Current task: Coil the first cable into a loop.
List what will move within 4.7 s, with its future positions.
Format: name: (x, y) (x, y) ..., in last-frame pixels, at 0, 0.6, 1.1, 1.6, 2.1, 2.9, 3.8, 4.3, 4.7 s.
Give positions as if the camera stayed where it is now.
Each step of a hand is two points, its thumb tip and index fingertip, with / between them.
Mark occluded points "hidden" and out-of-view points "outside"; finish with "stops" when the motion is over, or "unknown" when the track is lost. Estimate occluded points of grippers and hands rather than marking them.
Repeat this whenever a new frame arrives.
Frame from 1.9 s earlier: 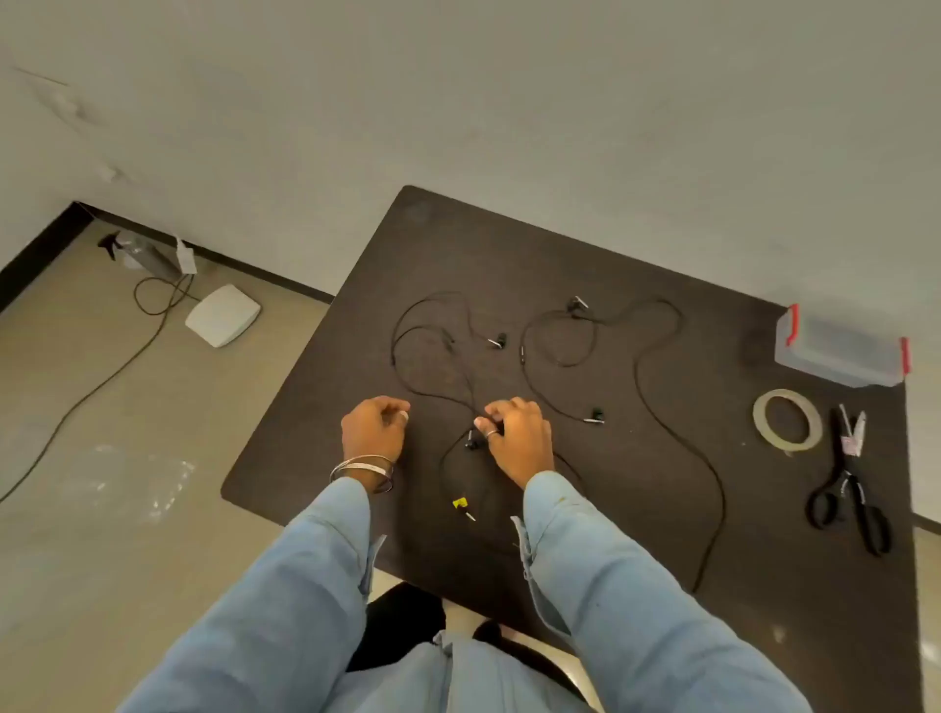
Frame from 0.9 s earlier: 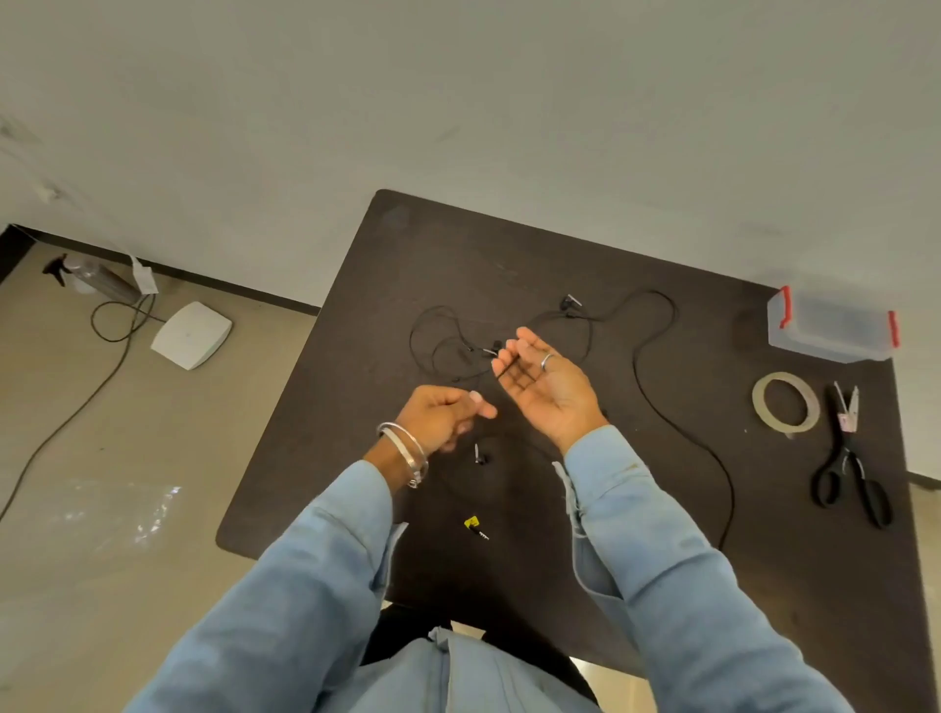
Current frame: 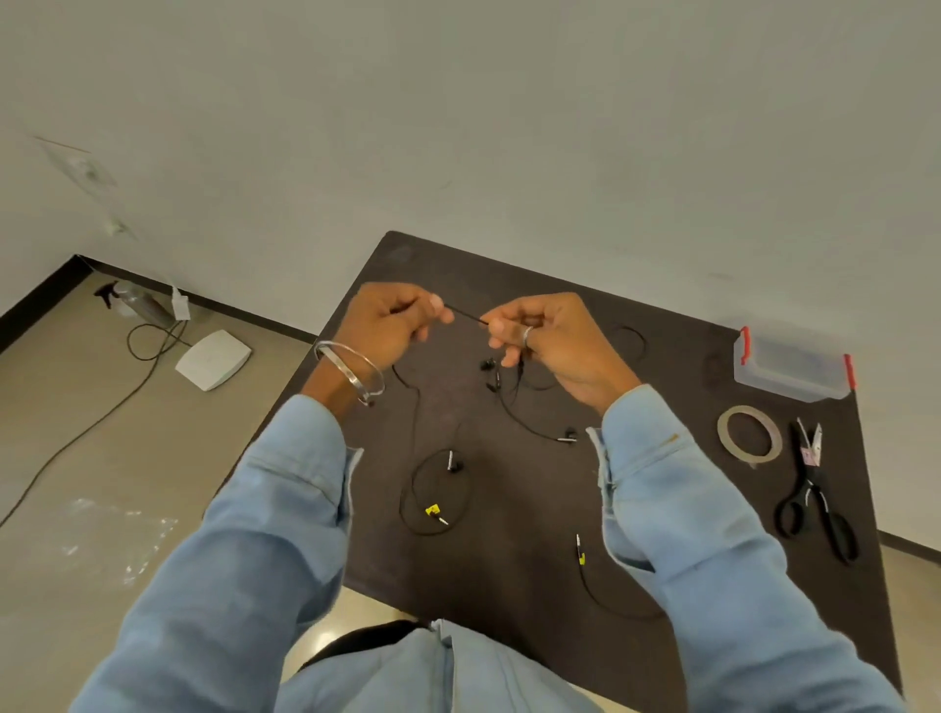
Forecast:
black wired earphones with yellow tag: (465, 315) (426, 290) (420, 300) (493, 355) (501, 317) (525, 321) (502, 351) (524, 349) (510, 330)
left hand: (440, 296)/(452, 314) (343, 222)/(358, 239) (315, 237)/(340, 246) (503, 312)/(510, 340) (443, 308)/(456, 338) (463, 319)/(474, 354) (484, 328)/(491, 365) (476, 336)/(491, 366) (478, 373)/(496, 377)
right hand: (490, 326)/(482, 322) (523, 368)/(507, 370) (551, 391)/(545, 423) (506, 344)/(493, 320) (616, 355)/(597, 351) (578, 352)/(580, 319) (506, 353)/(487, 353) (497, 358)/(487, 321) (531, 313)/(516, 320)

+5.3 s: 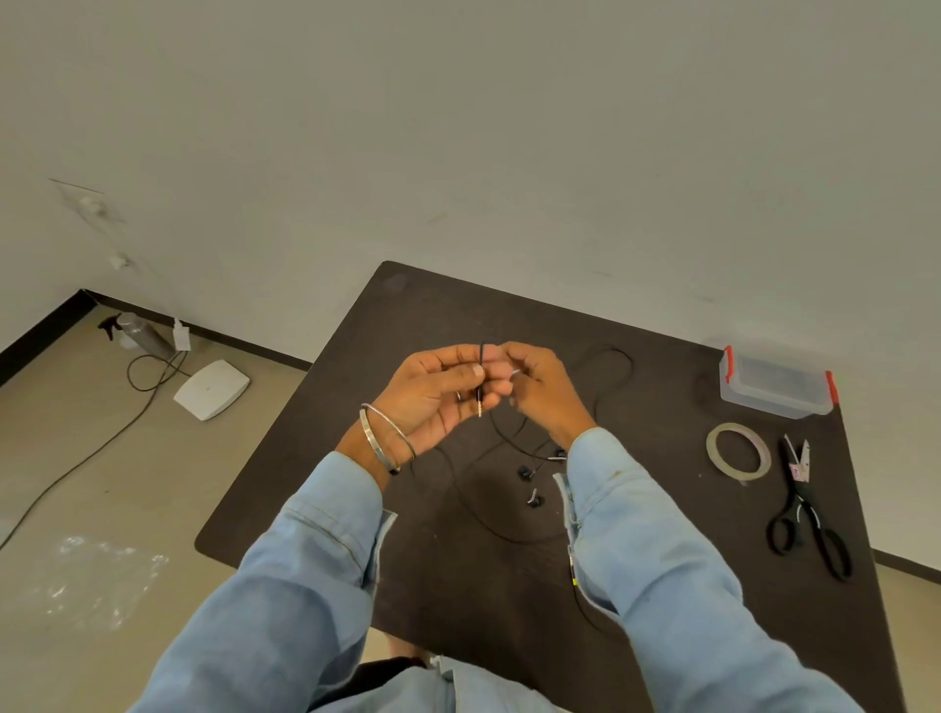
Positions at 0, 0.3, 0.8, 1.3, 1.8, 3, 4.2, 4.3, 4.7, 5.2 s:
black wired earphones with yellow tag: (482, 385) (463, 397) (458, 401) (472, 396) (495, 384) (478, 384) (447, 374) (439, 378) (489, 423) (458, 366)
left hand: (481, 370)/(502, 352) (466, 360)/(485, 332) (446, 358)/(432, 320) (457, 382)/(450, 334) (506, 373)/(534, 358) (474, 353)/(500, 342) (438, 335)/(448, 316) (432, 344)/(428, 320) (503, 404)/(521, 394) (448, 338)/(466, 324)
right hand: (502, 369)/(483, 375) (478, 408)/(456, 413) (468, 412)/(459, 416) (498, 392)/(493, 394) (508, 340)/(500, 337) (514, 403)/(489, 408) (476, 435)/(465, 440) (481, 435)/(473, 436) (493, 368)/(495, 365) (475, 410)/(458, 410)

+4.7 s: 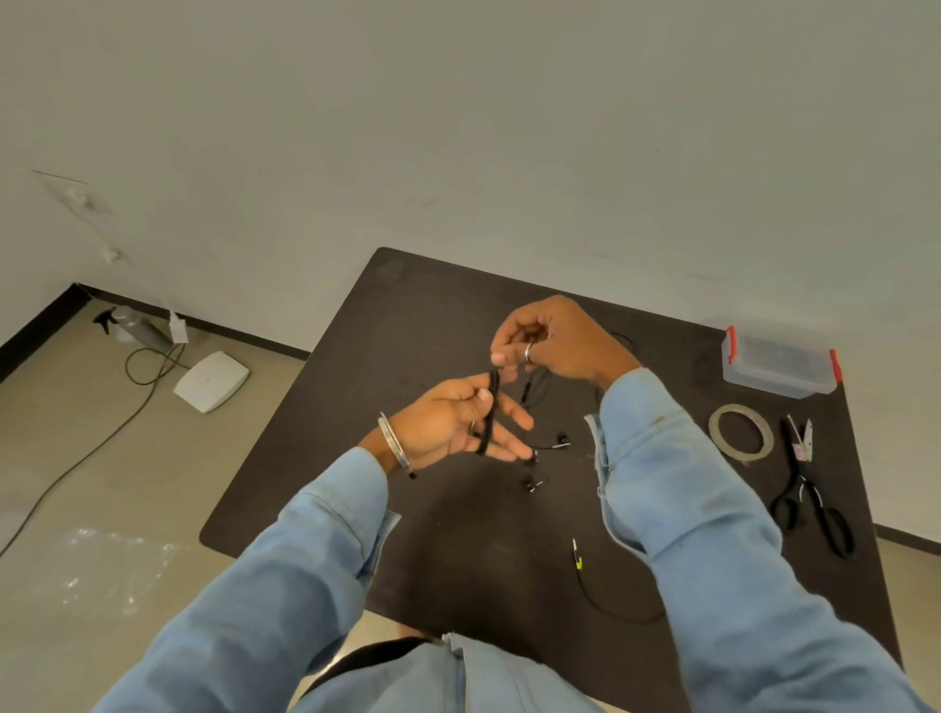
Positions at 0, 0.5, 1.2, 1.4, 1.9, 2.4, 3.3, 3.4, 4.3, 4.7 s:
black wired earphones with yellow tag: (490, 412) (457, 355) (474, 420) (483, 428) (482, 383) (460, 373) (451, 377) (462, 385) (460, 398) (463, 381)
left hand: (503, 392)/(522, 382) (446, 327)/(464, 311) (478, 401)/(499, 392) (492, 418)/(506, 392) (478, 362)/(503, 387) (431, 334)/(465, 353) (440, 358)/(450, 342) (454, 365)/(465, 352) (455, 374)/(462, 365) (479, 375)/(486, 378)
right hand: (493, 356)/(495, 353) (475, 398)/(459, 400) (518, 403)/(486, 387) (517, 382)/(493, 372) (501, 358)/(496, 357) (470, 371)/(456, 377) (474, 389)/(462, 385) (476, 385)/(466, 370) (483, 400)/(488, 389) (505, 336)/(489, 315)

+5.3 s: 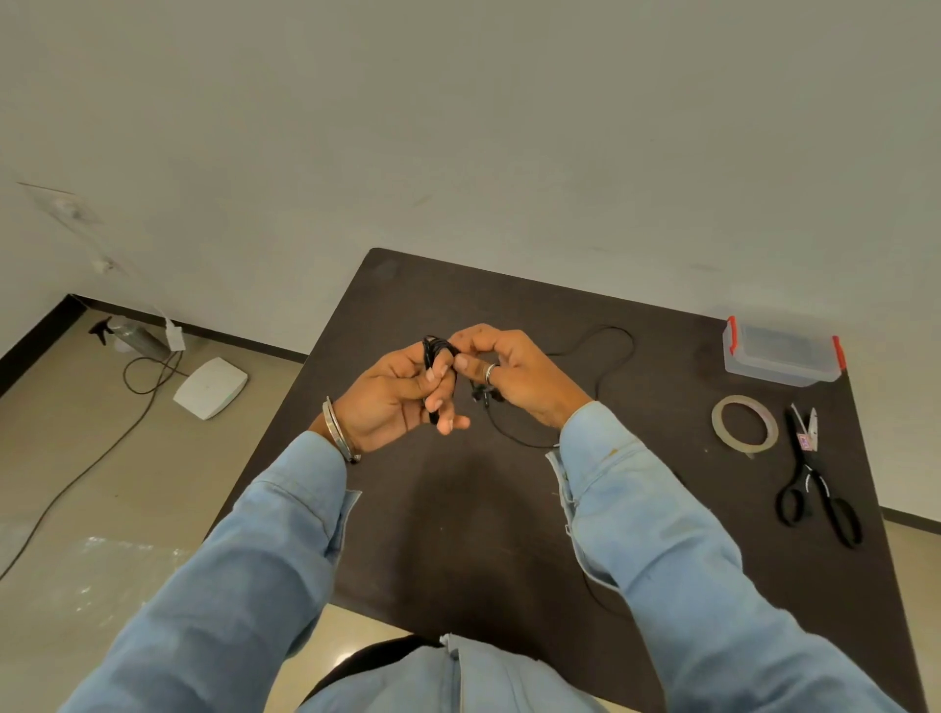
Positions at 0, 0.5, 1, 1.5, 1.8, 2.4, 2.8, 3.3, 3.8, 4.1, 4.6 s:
black wired earphones with yellow tag: (440, 370) (473, 381) (478, 416) (487, 380) (482, 374) (489, 378) (492, 369) (479, 376) (465, 388) (451, 432) (415, 468)
left hand: (455, 374)/(454, 376) (433, 348)/(454, 344) (480, 381)/(483, 391) (475, 345)/(486, 360) (470, 332)/(475, 332) (480, 345)/(481, 341) (467, 342)/(471, 335) (448, 352)/(462, 359) (442, 356)/(454, 367) (422, 407)/(429, 424) (399, 450)/(397, 457)
right hand: (456, 361)/(442, 360) (489, 356)/(485, 374) (489, 394)/(479, 391) (507, 372)/(491, 359) (521, 326)/(479, 362) (491, 368)/(490, 351) (493, 352)/(481, 339) (532, 330)/(515, 330) (492, 356)/(475, 370) (465, 421)/(462, 424) (434, 456)/(439, 458)

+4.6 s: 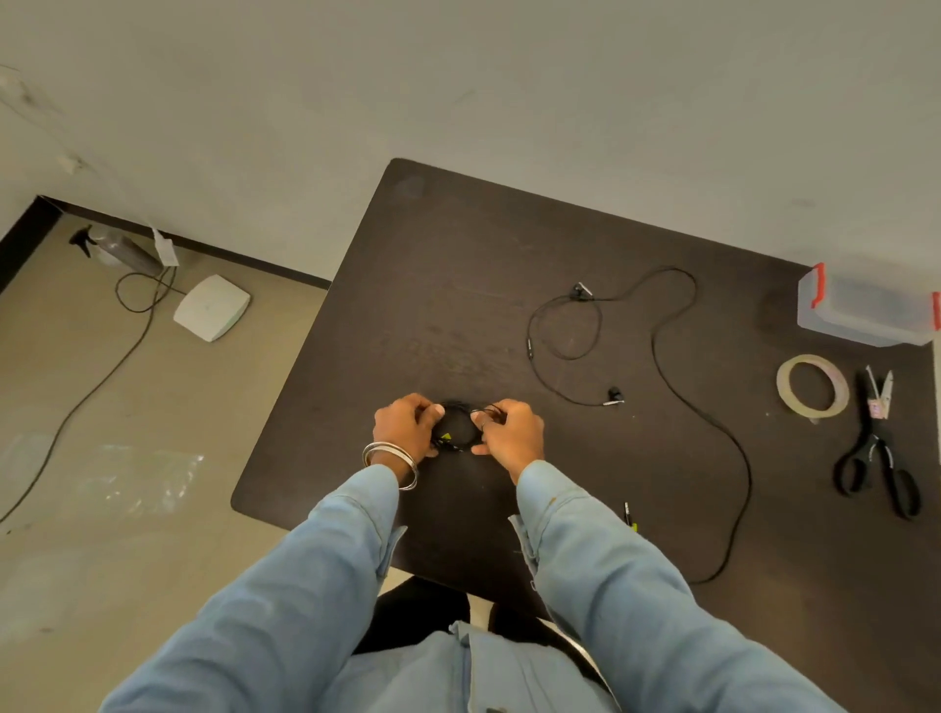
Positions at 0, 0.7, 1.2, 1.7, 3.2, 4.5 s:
left hand: (440, 408)/(438, 414) (440, 412)/(418, 386) (423, 416)/(423, 391) (433, 428)/(426, 393) (439, 425)/(429, 411) (434, 415)/(417, 411)
right hand: (478, 414)/(482, 415) (471, 423)/(484, 404) (493, 421)/(488, 413) (482, 423)/(482, 424) (468, 436)/(470, 401) (467, 431)/(473, 403)

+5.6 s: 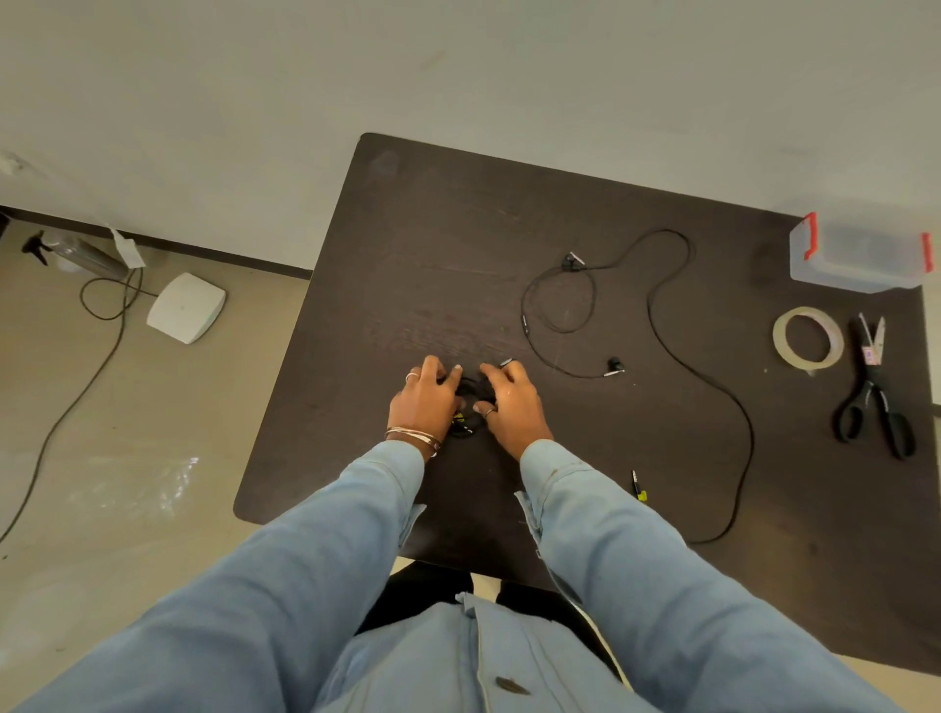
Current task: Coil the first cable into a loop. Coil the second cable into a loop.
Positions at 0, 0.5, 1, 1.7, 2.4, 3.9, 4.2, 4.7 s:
black wired earphones with yellow tag: (466, 407) (467, 387) (491, 363) (526, 342) (516, 347) (476, 354) (472, 409) (463, 416)
left hand: (459, 396)/(454, 362) (456, 370)/(457, 368) (493, 318)/(506, 325) (520, 297)/(538, 298) (503, 290)/(495, 276) (439, 326)/(464, 317) (444, 396)/(452, 394) (432, 421)/(433, 393)
right hand: (479, 401)/(485, 361) (487, 384)/(486, 372) (533, 317)/(525, 315) (528, 330)/(535, 306) (522, 329)/(539, 293) (525, 347)/(524, 296) (507, 398)/(499, 364) (515, 404)/(503, 373)

